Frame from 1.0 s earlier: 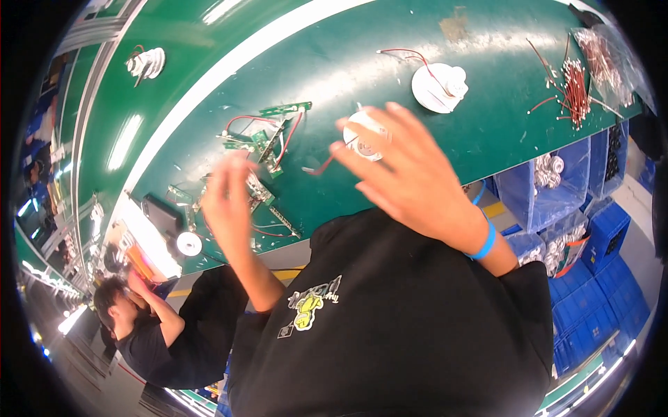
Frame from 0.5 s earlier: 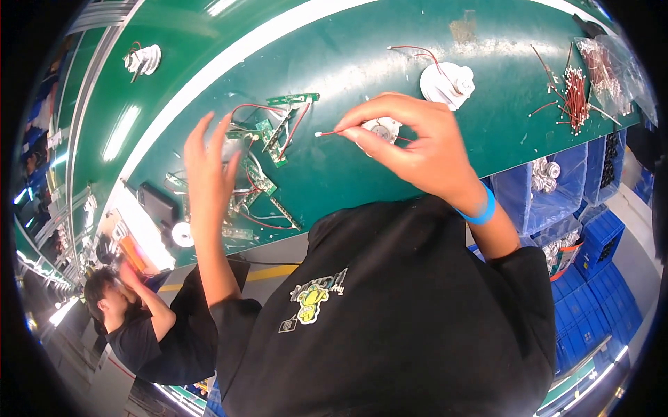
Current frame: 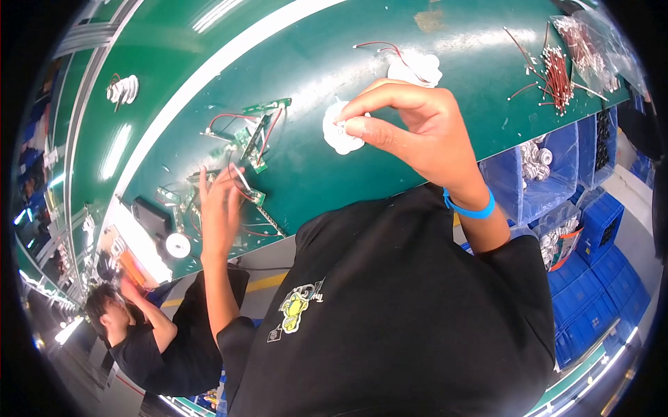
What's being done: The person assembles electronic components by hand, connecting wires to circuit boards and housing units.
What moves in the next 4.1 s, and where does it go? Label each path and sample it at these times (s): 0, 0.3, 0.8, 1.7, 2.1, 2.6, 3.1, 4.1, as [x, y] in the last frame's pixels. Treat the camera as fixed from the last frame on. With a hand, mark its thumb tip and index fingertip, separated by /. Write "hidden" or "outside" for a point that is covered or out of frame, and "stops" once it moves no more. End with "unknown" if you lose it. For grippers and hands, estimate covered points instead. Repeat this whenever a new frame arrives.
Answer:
white round housing with red wires: [342, 127] [352, 126] [358, 131] [339, 112] [336, 112] [343, 117] [348, 120] [355, 115]
green circuit board assembly with wires: hidden hidden hidden [308, 169] [314, 164] [320, 159] [294, 153] [324, 164]
left hand: [238, 189]/[240, 182] [260, 205]/[254, 182] [184, 201]/[161, 189] [298, 146]/[307, 117] [309, 148]/[312, 118] [314, 141]/[319, 118] [274, 130]/[287, 104] [319, 145]/[318, 111]
right hand: [351, 128]/[343, 118] [356, 120]/[348, 113] [345, 136]/[340, 123] [328, 163]/[344, 144] [335, 144]/[339, 138] [336, 142]/[337, 134] [416, 140]/[416, 129] [346, 157]/[344, 150]

